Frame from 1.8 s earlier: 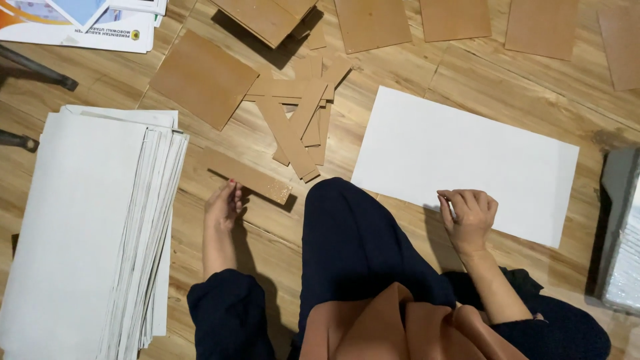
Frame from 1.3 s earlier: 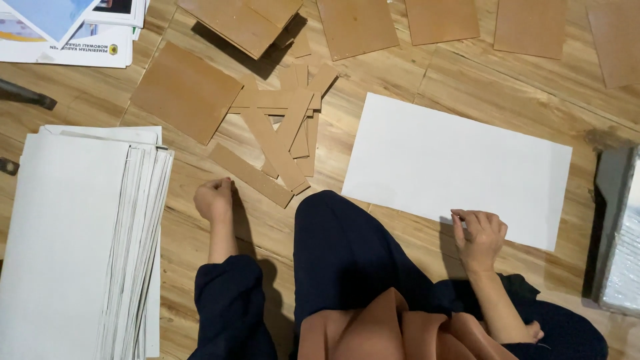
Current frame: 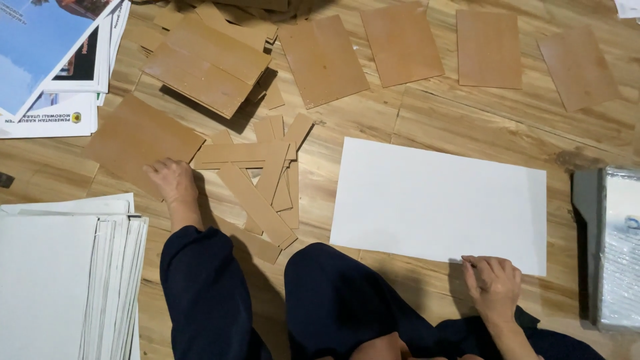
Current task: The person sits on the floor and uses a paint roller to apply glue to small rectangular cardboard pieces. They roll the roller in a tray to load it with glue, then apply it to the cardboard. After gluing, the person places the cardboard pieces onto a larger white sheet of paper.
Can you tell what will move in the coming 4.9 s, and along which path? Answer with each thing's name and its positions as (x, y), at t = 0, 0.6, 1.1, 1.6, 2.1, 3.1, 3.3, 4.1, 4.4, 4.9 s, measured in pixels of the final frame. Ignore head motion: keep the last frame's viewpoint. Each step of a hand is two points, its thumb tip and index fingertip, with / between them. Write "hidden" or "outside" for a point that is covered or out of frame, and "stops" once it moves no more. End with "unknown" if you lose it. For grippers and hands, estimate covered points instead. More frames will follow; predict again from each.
rectangular cardboard panel: (143, 143) (103, 122) (484, 229) (513, 234) (420, 200) (385, 199) stops
left hand: (178, 178)/(173, 168) (31, 124)/(37, 113) (431, 184)/(431, 205) (506, 205)/(504, 209) (369, 191)/(361, 182) (341, 207)/(341, 202) stops
right hand: (466, 262)/(466, 260) (477, 257)/(475, 255) (497, 246)/(513, 236) (530, 251)/(531, 256) (461, 223)/(458, 225) (427, 216)/(425, 216) stops

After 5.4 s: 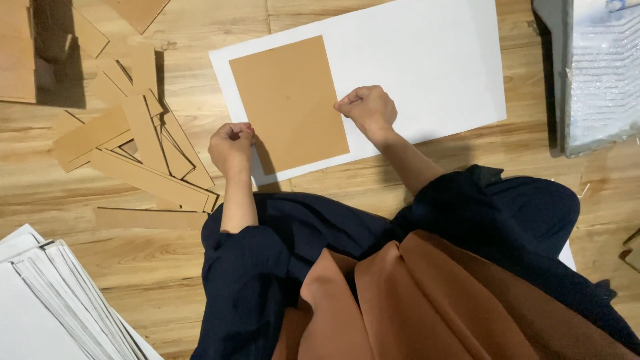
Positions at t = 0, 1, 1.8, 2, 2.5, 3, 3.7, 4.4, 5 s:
glue-coated cardboard strip: outside outside outside outside outside outside (366, 136) (370, 99) (349, 93)
left hand: (250, 134)/(250, 129) (265, 156)/(254, 89) (41, 96)/(31, 103) (39, 98)/(25, 102) (22, 110)/(1, 116) (14, 151)/(0, 147) (286, 199)/(291, 183) (330, 133)/(315, 95) (354, 146)/(337, 93)
right hand: (341, 105)/(345, 105) (349, 132)/(318, 67) (342, 136)/(316, 64) (343, 136)/(317, 64) (347, 134)/(318, 62) (348, 134)/(319, 65) (398, 143)/(404, 147) (382, 107)/(381, 103) (365, 101)/(361, 100)

